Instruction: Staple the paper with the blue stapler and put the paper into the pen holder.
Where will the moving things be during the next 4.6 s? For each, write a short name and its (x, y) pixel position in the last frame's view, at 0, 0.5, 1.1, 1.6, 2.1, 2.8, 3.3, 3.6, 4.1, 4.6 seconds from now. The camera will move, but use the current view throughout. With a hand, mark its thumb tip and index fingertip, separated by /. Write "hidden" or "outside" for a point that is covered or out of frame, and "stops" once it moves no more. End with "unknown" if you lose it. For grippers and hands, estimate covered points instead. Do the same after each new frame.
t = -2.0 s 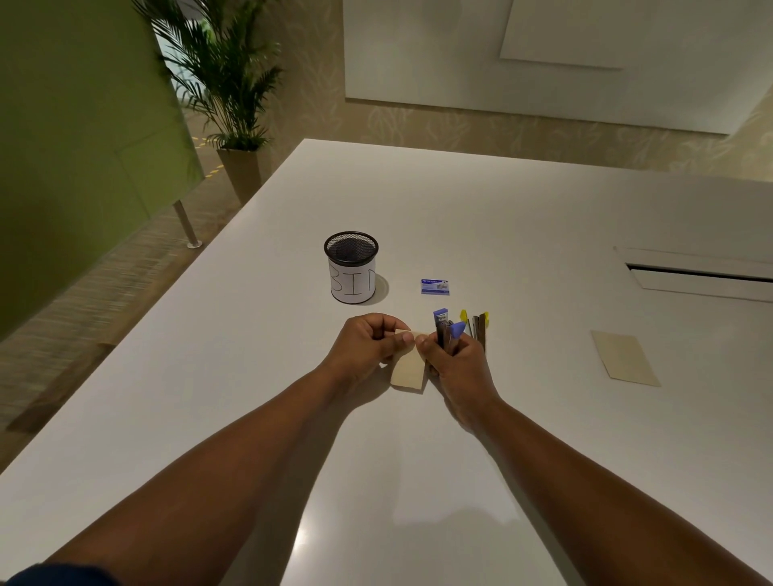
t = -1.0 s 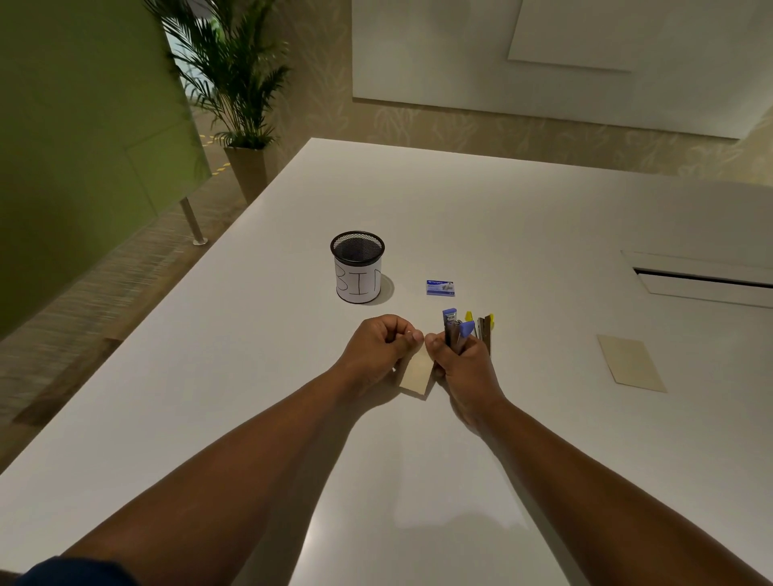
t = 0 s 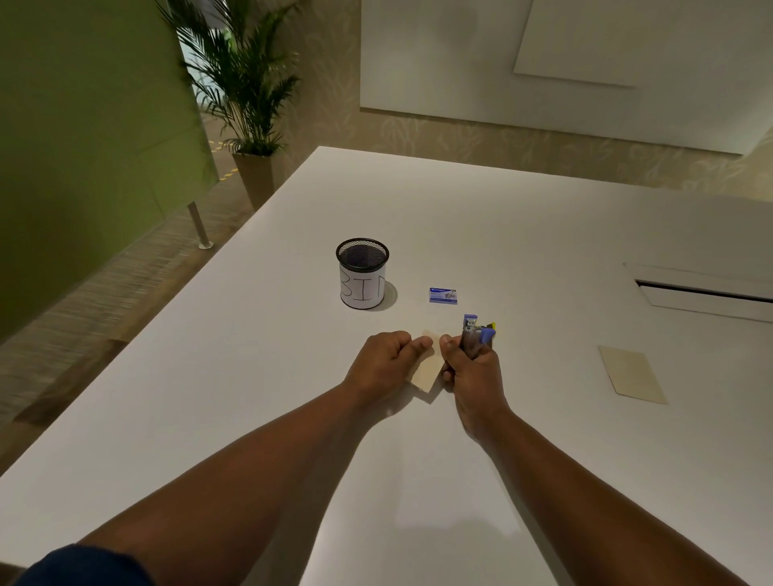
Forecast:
small beige folded paper: (428, 364) (434, 353) (428, 335) (419, 310) (435, 299) (444, 304) stops
blue stapler: (472, 337) (484, 336) (474, 336) (472, 331) (447, 354) (446, 344) (443, 350) stops
left hand: (428, 342)/(415, 367) (423, 338)/(407, 368) (420, 330)/(419, 335) (404, 315)/(406, 309) (418, 306)/(415, 303) (427, 311)/(431, 305) (427, 314)/(429, 308) (430, 314)/(431, 310) (440, 305)/(450, 306) (427, 301)/(442, 306)
right hand: (445, 336)/(438, 342) (456, 334)/(450, 339) (444, 333)/(442, 347) (458, 320)/(449, 328) (447, 312)/(432, 329) (437, 310)/(433, 303) (435, 311)/(429, 308) stops

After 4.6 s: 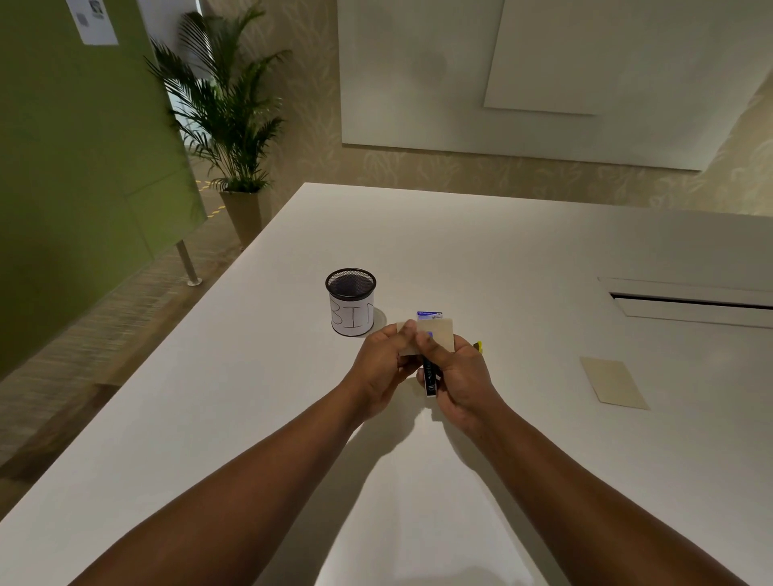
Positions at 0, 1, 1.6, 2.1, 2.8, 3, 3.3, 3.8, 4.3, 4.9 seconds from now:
small beige folded paper: (431, 331) (398, 313) (408, 298) (437, 285) (442, 280) (441, 280) (445, 284) (449, 289) (448, 300) (448, 301)
blue stapler: (430, 372) (421, 355) (427, 363) stops
left hand: (414, 324)/(428, 328) (397, 316)/(391, 309) (399, 305)/(404, 294) (402, 298)/(420, 272) (420, 275)/(431, 275) (419, 277)/(431, 277) (418, 285)/(433, 277) (438, 288)/(436, 280) (442, 286)/(437, 284) (441, 297)/(437, 289)
right hand: (418, 335)/(413, 331) (417, 345)/(434, 346) (447, 298)/(438, 317) (469, 285)/(463, 271) (477, 268)/(463, 272) (476, 270)/(461, 275) (478, 274)/(466, 273) (472, 280)/(460, 279) (470, 300)/(459, 289) (467, 301)/(456, 290)

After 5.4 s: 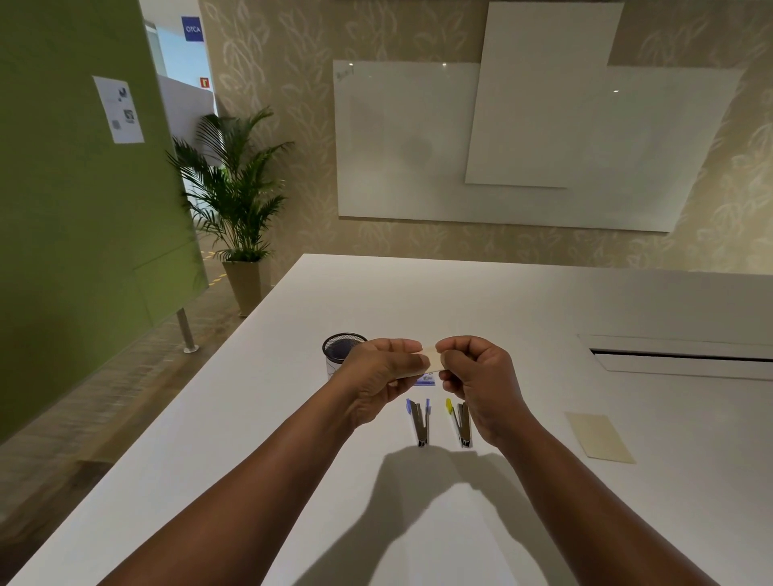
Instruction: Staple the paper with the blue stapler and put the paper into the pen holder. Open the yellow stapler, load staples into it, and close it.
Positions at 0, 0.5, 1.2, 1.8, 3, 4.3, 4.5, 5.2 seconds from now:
small beige folded paper: (431, 359) (430, 360) (407, 363) (354, 328) hidden hidden hidden hidden
yellow stapler: (461, 423) (461, 423) (461, 423) (461, 423) (461, 423) (477, 406) (474, 420) (490, 426)
left hand: (424, 365)/(420, 351) (421, 368)/(420, 354) (398, 386)/(389, 372) (387, 412)/(374, 424) (388, 414)/(382, 419) (463, 386)/(469, 390) (474, 395)/(477, 391) (478, 402)/(490, 402)
right hand: (448, 361)/(437, 352) (447, 358)/(437, 353) (438, 368)/(429, 356) (374, 327)/(363, 322) (441, 384)/(432, 370) (472, 431)/(482, 436) (479, 415)/(484, 409) (491, 417)/(494, 423)

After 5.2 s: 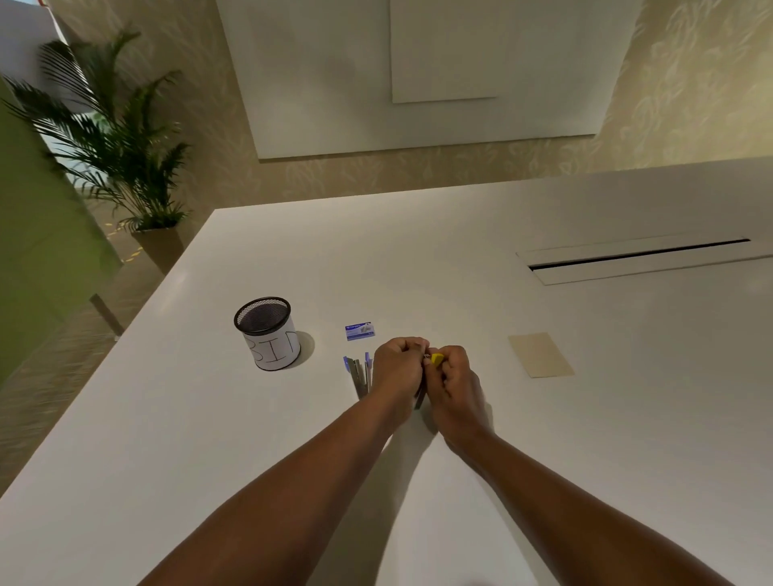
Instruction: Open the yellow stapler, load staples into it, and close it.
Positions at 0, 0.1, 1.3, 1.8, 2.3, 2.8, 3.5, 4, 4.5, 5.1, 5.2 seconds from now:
yellow stapler: (425, 377) (429, 377) (411, 372) (412, 386) (416, 400) (415, 397) (415, 394) (415, 396) stops
left hand: (417, 348)/(429, 345) (419, 348)/(432, 344) (399, 332)/(408, 333) (384, 350)/(404, 354) (394, 347)/(402, 349) (391, 350)/(402, 356) (379, 348)/(405, 353) (404, 349)/(404, 358) (406, 356)/(402, 357) (408, 356)/(402, 353) (399, 342)/(395, 334)
right hand: (431, 361)/(435, 366) (434, 361)/(440, 367) (423, 417)/(419, 396) (418, 412)/(410, 380) (409, 373)/(402, 361) (408, 375)/(411, 374) (405, 377)/(404, 359) (403, 375)/(412, 365) (403, 374)/(405, 368) (402, 367)/(405, 356) (407, 359)/(409, 351)

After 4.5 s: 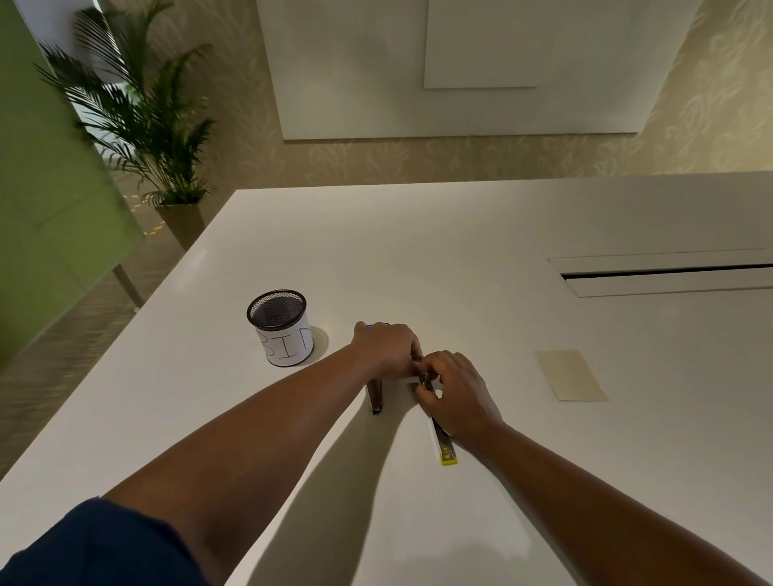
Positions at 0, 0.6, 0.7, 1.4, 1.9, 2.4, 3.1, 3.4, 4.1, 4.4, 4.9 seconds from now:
left hand: (425, 366)/(420, 365) (427, 366)/(420, 361) (418, 350)/(415, 341) (380, 335)/(377, 331) (379, 337)/(380, 331) (376, 338)/(376, 327) stops
right hand: (420, 385)/(423, 379) (420, 379)/(425, 368) (427, 370)/(429, 361) (397, 335)/(402, 321) (389, 335)/(390, 322) (396, 333)/(391, 320) (399, 328)/(402, 336) (399, 332)/(408, 341) (412, 325)/(402, 323) (400, 323)/(394, 324) (393, 328)/(390, 323)

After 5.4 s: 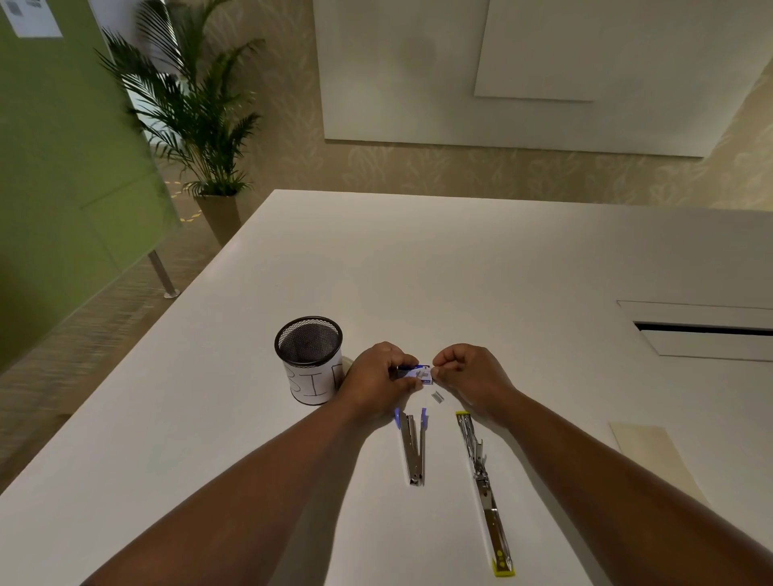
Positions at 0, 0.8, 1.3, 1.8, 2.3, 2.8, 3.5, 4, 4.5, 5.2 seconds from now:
small strip of staples: (437, 396) (437, 396) (437, 395) (460, 376) (479, 407) (469, 420) hidden hidden hidden hidden
left hand: (419, 379)/(419, 363) (418, 380)/(417, 363) (414, 381)/(412, 355) (447, 379)/(454, 363) (472, 412)/(480, 409) (467, 421)/(473, 421) (468, 427)/(478, 431) stops
right hand: (432, 374)/(431, 367) (443, 378)/(434, 374) (439, 402)/(447, 401) (462, 384)/(461, 392) (484, 417)/(477, 425) (475, 479)/(479, 438) stops

